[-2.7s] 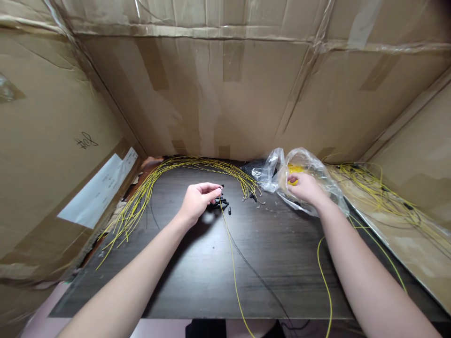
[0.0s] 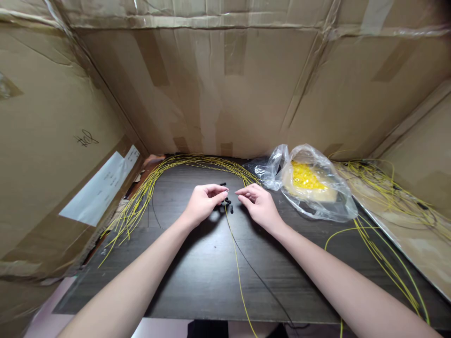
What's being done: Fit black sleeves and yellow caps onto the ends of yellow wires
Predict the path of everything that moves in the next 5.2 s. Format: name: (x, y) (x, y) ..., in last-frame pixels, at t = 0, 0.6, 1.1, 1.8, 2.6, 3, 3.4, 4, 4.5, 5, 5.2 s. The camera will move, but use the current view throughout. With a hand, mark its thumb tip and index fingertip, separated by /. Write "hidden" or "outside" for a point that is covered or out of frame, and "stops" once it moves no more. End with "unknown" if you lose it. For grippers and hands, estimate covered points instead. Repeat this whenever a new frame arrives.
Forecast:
yellow wire with black sleeve: (237, 263) (237, 263) (231, 265) (226, 267) (219, 270) (219, 270) (219, 268) (220, 268) (213, 271) (228, 266) (228, 265)
small yellow cap: (237, 192) (236, 198) (237, 203) (234, 206) hidden hidden (234, 204) hidden hidden (235, 196) (237, 197)
left hand: (231, 195)/(229, 191) (234, 199)/(234, 196) (237, 203)/(237, 200) (236, 208)/(237, 206) (235, 215)/(236, 214) (235, 211)/(237, 212) (234, 207)/(233, 206) (237, 209)/(235, 208) (238, 215)/(234, 215) (237, 200)/(235, 197) (237, 199)/(236, 196)
right hand: (240, 197)/(236, 195) (235, 201)/(241, 199) (233, 205)/(240, 204) (233, 209)/(239, 210) (233, 215)/(241, 217) (233, 213)/(242, 214) (234, 209)/(238, 212) (234, 208)/(236, 217) (235, 215)/(236, 223) (233, 204)/(236, 212) (231, 205)/(231, 210)

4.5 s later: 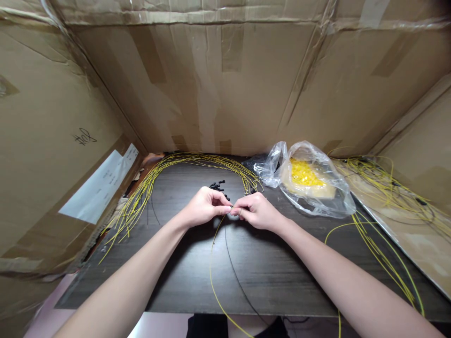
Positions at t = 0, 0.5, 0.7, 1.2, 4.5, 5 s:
yellow wire with black sleeve: (211, 267) (225, 262) (226, 261) (238, 258) (364, 180) hidden
small yellow cap: hidden (233, 193) (235, 194) (242, 183) (329, 145) hidden
left hand: (235, 212)/(232, 212) (235, 197)/(233, 195) (234, 196)/(233, 193) (244, 206)/(245, 211) (238, 252)/(246, 262) (240, 251)/(246, 262)
right hand: (232, 212)/(234, 219) (231, 201)/(234, 209) (229, 202)/(228, 207) (237, 191)/(238, 196) (340, 144)/(339, 143) unknown

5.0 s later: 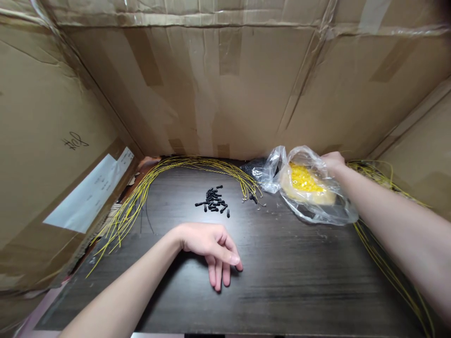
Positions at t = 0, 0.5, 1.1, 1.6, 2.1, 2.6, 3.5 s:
left hand: (238, 264)/(245, 275) (240, 264)/(244, 274) (238, 265)/(242, 275) (240, 266)/(242, 275) (239, 266)/(242, 276) (244, 238)/(245, 242) (229, 170)/(230, 161)

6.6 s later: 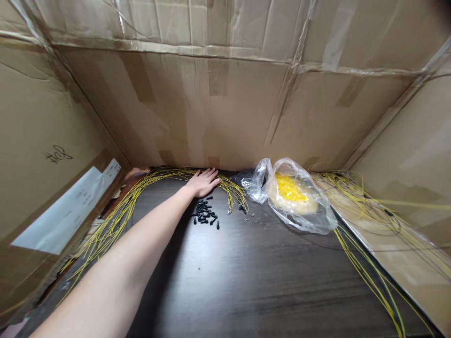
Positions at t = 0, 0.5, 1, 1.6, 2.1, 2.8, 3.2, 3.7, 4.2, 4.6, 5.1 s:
thin yellow wire: hidden hidden (265, 156) (282, 151) (186, 169) (176, 232) (182, 232) (187, 212) (193, 214) (196, 197) (189, 209)

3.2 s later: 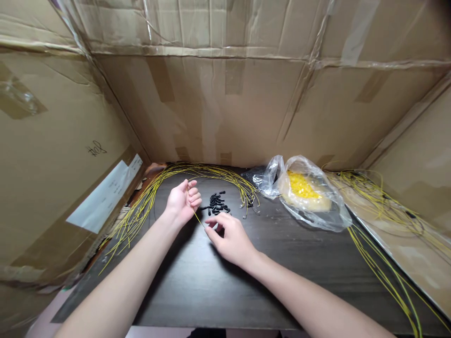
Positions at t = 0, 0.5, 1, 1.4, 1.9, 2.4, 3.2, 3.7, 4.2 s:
thin yellow wire: (199, 220) (204, 202) (209, 204) (212, 189) (206, 200) (201, 200) (179, 190) stops
left hand: (190, 181)/(195, 184) (203, 183)/(211, 188) (210, 188)/(220, 193) (226, 196)/(228, 199) (203, 181)/(207, 185) (186, 174)/(184, 191) (219, 212)/(212, 220) (223, 217)/(220, 221) (223, 216)/(221, 220)
right hand: (208, 229)/(204, 226) (210, 224)/(209, 227) (215, 216)/(214, 221) (218, 211)/(218, 219) (216, 220)/(212, 226) (223, 220)/(221, 226) (226, 219)/(224, 224) (227, 217)/(226, 221) (228, 216)/(226, 221)

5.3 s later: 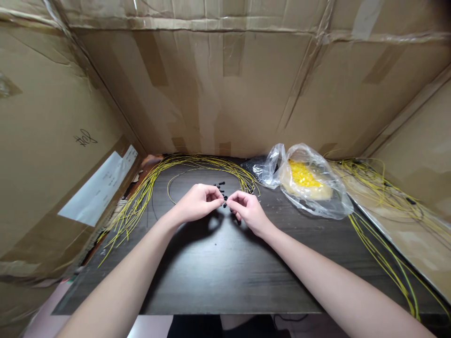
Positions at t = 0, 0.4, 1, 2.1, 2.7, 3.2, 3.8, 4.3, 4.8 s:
right hand: (226, 202)/(228, 206) (228, 199)/(228, 204) (225, 201)/(226, 204) (228, 202)/(227, 200) (225, 205)/(226, 208) (229, 205)/(228, 208) (226, 209)/(226, 216) stops

